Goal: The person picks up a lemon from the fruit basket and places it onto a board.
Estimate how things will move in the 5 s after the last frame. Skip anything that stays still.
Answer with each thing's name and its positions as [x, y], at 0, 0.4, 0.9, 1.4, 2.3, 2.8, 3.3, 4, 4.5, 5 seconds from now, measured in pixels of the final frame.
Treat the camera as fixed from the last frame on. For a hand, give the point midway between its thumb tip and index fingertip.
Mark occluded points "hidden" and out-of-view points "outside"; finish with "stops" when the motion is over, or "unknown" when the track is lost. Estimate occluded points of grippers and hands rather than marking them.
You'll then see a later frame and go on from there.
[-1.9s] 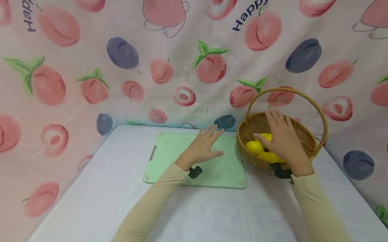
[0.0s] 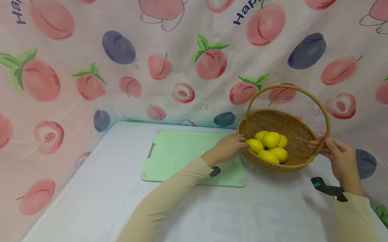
yellow lemon: [271, 139] [271, 139] [271, 139] [271, 139] [271, 139] [272, 141] [272, 142] [275, 143] [278, 142] [279, 139]
left hand: [248, 149] [251, 146] [265, 130] [270, 128] [274, 135] [275, 138] [275, 141] [275, 142] [277, 141] [279, 136]

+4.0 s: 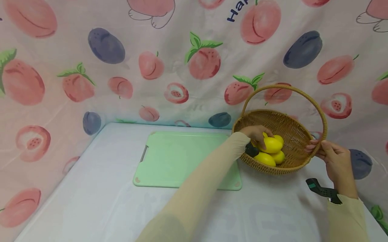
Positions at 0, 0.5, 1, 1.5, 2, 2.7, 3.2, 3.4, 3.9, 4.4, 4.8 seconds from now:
yellow lemon: [271, 145] [274, 143] [275, 140] [264, 133] [243, 128] [213, 127] [208, 133] [209, 135] [212, 137] stops
left hand: [271, 143] [273, 142] [275, 137] [264, 131] [243, 126] [212, 127] [208, 132] [210, 134] [213, 135] stops

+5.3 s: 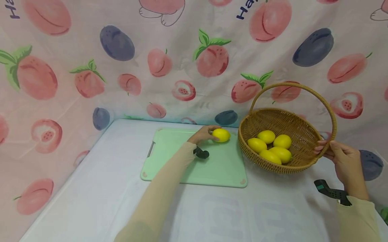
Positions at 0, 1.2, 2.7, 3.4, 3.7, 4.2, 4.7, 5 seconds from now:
left hand: [221, 133] [222, 135] [240, 144] [258, 125] [270, 139] [272, 152] [270, 156] [269, 157]
right hand: [324, 142] [324, 142] [322, 150] [321, 149] [322, 150] [321, 149] [322, 146] [323, 146]

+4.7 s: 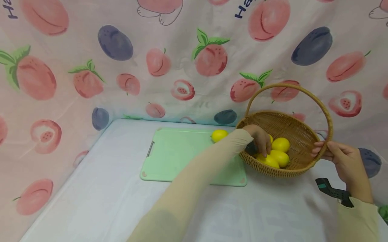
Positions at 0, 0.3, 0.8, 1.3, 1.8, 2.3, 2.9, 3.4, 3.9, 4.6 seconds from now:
yellow lemon: [267, 161] [268, 161] [272, 162] [275, 162] [277, 163] [275, 161] [277, 155] [280, 145] [273, 134] [245, 123]
left hand: [269, 156] [268, 157] [270, 158] [277, 160] [279, 162] [277, 160] [281, 152] [281, 142] [274, 131] [244, 120]
right hand: [321, 145] [321, 145] [323, 146] [323, 145] [323, 145] [323, 145] [323, 138] stops

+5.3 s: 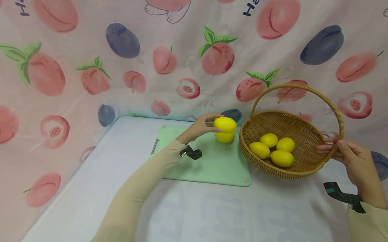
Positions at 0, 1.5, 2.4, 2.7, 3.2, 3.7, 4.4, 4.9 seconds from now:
yellow lemon: [225, 125] [201, 133] [201, 134] [202, 134] [202, 134] [203, 131] stops
left hand: [224, 124] [201, 131] [201, 131] [202, 131] stops

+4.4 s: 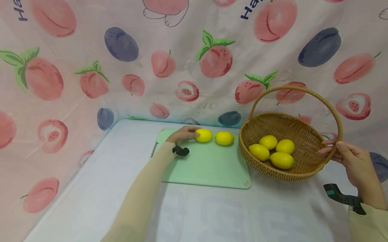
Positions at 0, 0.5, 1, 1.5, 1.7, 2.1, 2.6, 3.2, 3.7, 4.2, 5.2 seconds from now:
left hand: [202, 132] [203, 132] [204, 134] [204, 132] [204, 132] [203, 131] [204, 133] [204, 133] [203, 126] [220, 117] [266, 131]

